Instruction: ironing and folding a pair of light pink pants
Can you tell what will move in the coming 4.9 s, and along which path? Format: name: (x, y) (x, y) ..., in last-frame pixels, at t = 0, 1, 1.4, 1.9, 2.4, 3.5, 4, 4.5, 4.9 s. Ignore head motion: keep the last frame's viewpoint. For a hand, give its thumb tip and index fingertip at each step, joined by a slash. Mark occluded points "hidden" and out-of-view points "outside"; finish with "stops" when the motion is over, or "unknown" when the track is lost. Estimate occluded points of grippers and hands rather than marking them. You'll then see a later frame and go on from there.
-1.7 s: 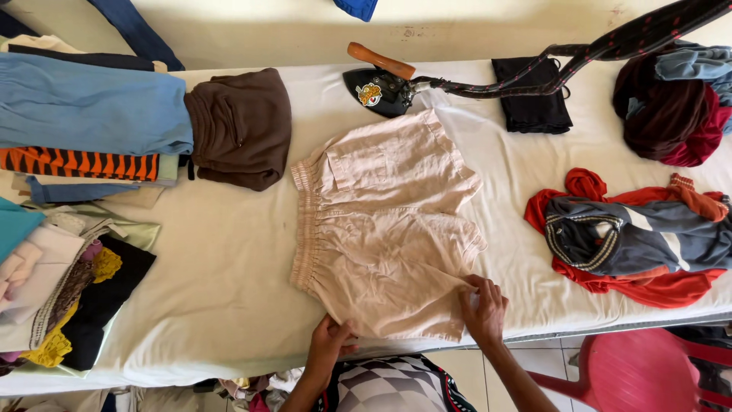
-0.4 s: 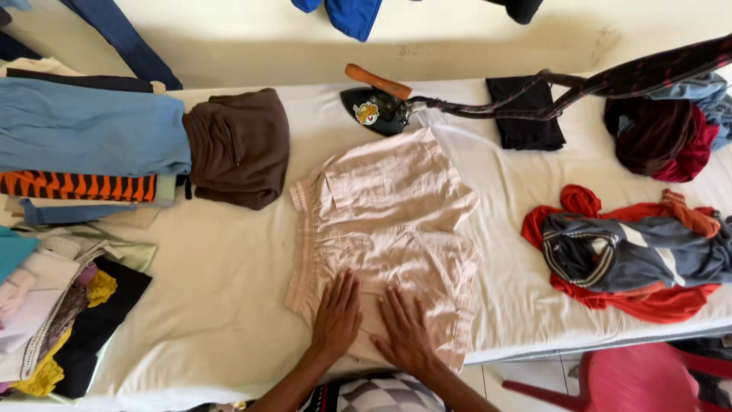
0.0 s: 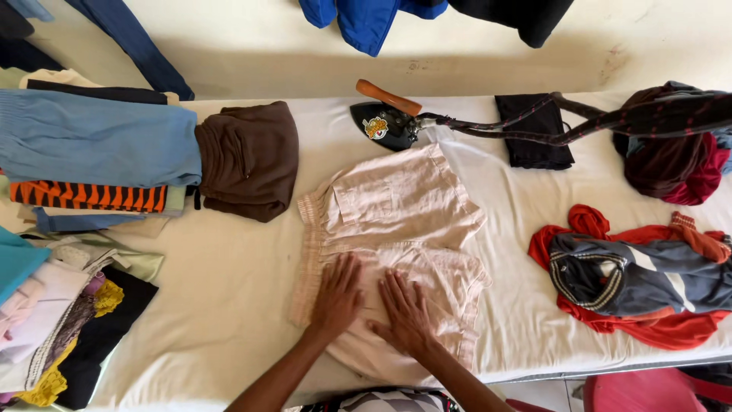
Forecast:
light pink shorts: (391, 254) (386, 249) (387, 245) (387, 258) (389, 261) (377, 244) (378, 245) (383, 244) (383, 241)
left hand: (364, 290)/(364, 262) (320, 199)/(314, 192) (340, 242)/(343, 231) (335, 238)/(338, 234) (365, 208)/(358, 201) (346, 193)/(347, 186) (363, 193)/(361, 191) (366, 188)/(367, 177) (360, 172)/(365, 151)
right hand: (367, 322)/(381, 279) (404, 187)/(399, 172) (382, 183)/(371, 175) (399, 219)/(396, 216) (406, 214)/(401, 220) (386, 152)/(377, 154) (380, 151)/(370, 153) (380, 149)/(369, 151) (389, 153)/(384, 146)

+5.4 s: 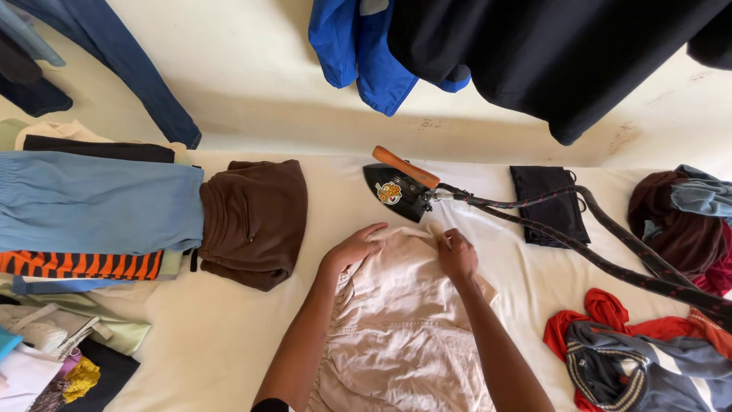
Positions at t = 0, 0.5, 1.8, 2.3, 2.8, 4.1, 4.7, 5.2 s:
light pink shorts: (400, 324) (407, 318) (391, 326) (393, 328) (389, 323) (403, 313) (405, 340) (405, 329)
left hand: (384, 246)/(389, 222) (394, 251)/(390, 223) (317, 260)/(306, 244) (307, 266)/(310, 249) (355, 275)/(354, 251) (345, 259)/(351, 235) (352, 312)/(352, 283) (337, 280)/(331, 257)
right hand: (438, 237)/(444, 236) (468, 220)/(472, 222) (355, 296)/(357, 268) (356, 270)/(356, 248) (389, 255)/(390, 233) (458, 279)/(464, 256) (457, 322)/(465, 295) (423, 222)/(424, 196)

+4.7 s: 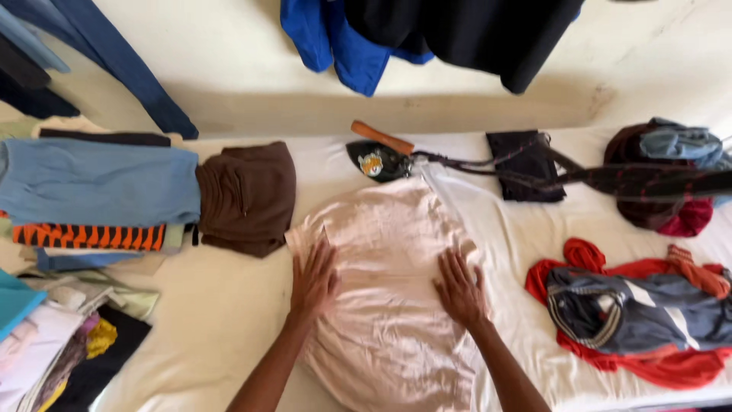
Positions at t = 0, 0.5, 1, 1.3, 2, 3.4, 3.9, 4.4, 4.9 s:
light pink shorts: (389, 292) (388, 282) (376, 263) (380, 272) (378, 282) (378, 276) (381, 278) (383, 283) (384, 290)
black iron with wooden handle and tiger sticker: (380, 158) (380, 158) (377, 152) (373, 199) (374, 222) (418, 192) (403, 207) (390, 228) (408, 250)
left hand: (338, 271)/(337, 244) (323, 243)/(316, 223) (304, 244)/(303, 223) (295, 247)/(293, 228) (297, 239)/(294, 231) (288, 237)/(288, 235) (285, 234)/(287, 233) (312, 251)/(286, 250) (306, 254)/(290, 256)
right hand: (436, 273)/(442, 248) (398, 184)/(397, 159) (387, 140)/(383, 127) (384, 180)/(380, 166) (370, 214)/(371, 203) (421, 179)/(419, 167) (403, 196)/(397, 189) (388, 225)/(390, 220) (418, 250)/(412, 245)

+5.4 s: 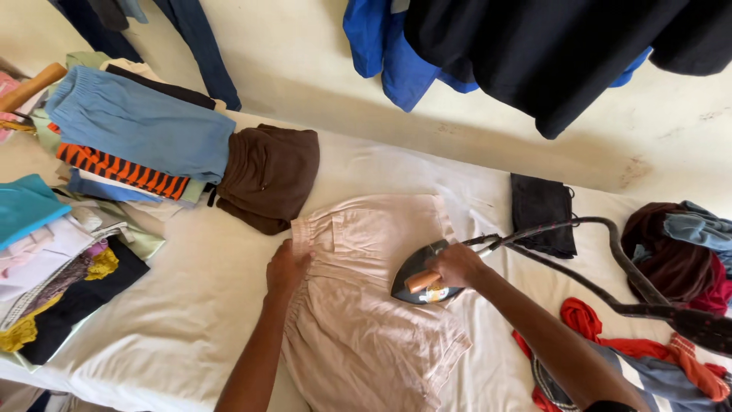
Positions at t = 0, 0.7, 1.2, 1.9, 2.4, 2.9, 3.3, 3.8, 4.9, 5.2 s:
black iron with wooden handle and tiger sticker: (429, 278) (381, 276) (345, 234) (341, 270) (373, 302) (376, 278) (386, 312) (412, 340) (433, 351) (381, 340)
left hand: (311, 254)/(296, 248) (288, 288)/(283, 284) (279, 295)/(275, 293) (272, 310)/(266, 303) (263, 309)/(261, 306) (300, 270)/(291, 264) (293, 260)/(286, 247) (263, 325)/(257, 307) (266, 330)/(262, 313) (267, 339)/(254, 307)
right hand: (439, 279)/(439, 273) (389, 276)/(387, 263) (347, 215)/(353, 213) (348, 268)/(349, 262) (381, 304)/(378, 297) (383, 276)/(384, 267) (395, 311)/(397, 299) (412, 334)/(425, 336) (440, 343)/(447, 347) (392, 336)/(399, 342)

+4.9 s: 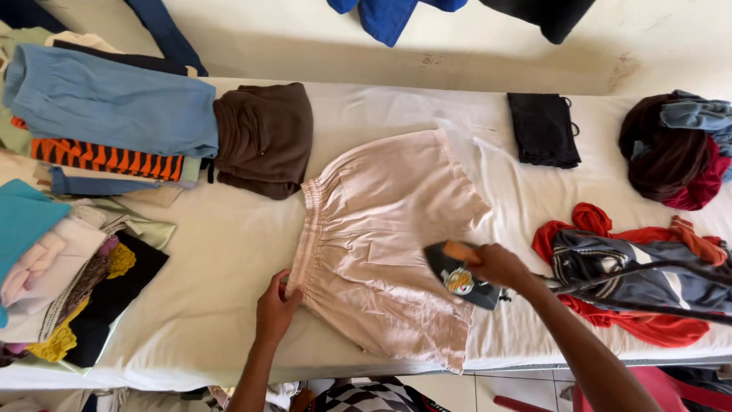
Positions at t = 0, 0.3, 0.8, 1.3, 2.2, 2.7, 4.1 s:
light pink shorts: (389, 243) (386, 244) (386, 248) (393, 256) (393, 261) (389, 265) (392, 253)
black iron with wooden handle and tiger sticker: (462, 274) (414, 273) (404, 260) (381, 265) (422, 302) (380, 268) (460, 318)
left hand: (302, 288)/(292, 274) (304, 296)/(283, 270) (366, 347)/(355, 326) (437, 393)/(436, 395) (439, 385)/(436, 399) (387, 399)/(389, 392) (290, 306)/(282, 297)
right hand: (468, 265)/(474, 268) (424, 267)/(431, 271) (411, 251)/(412, 248) (383, 263)/(386, 259) (432, 309)/(430, 303) (377, 273)/(367, 265) (474, 330)/(473, 320)

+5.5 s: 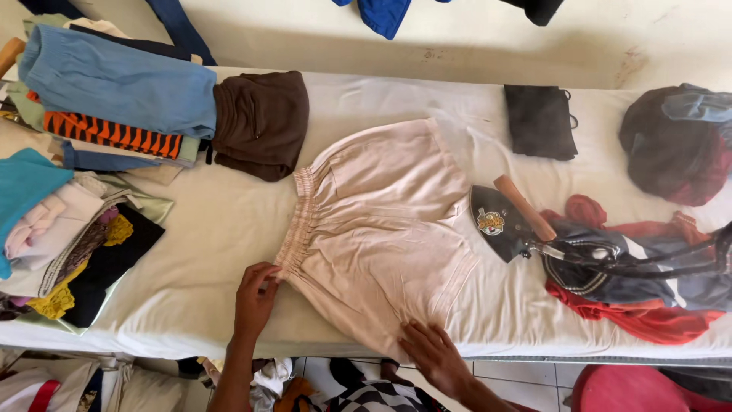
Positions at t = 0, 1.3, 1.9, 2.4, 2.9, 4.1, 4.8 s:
light pink shorts: (380, 231) (378, 175) (379, 175) (379, 174) (377, 178) (366, 240) (365, 235)
left hand: (277, 281)/(281, 270) (316, 174)/(285, 160) (295, 191)/(276, 175) (330, 192)/(290, 176) (316, 198)/(286, 175) (294, 200)/(274, 194) (292, 191)/(271, 182)
right hand: (417, 355)/(400, 339) (431, 170)/(430, 155) (440, 223)/(450, 201) (440, 210)/(454, 198) (442, 211)/(445, 206) (426, 199)/(437, 189) (409, 174)/(420, 164)

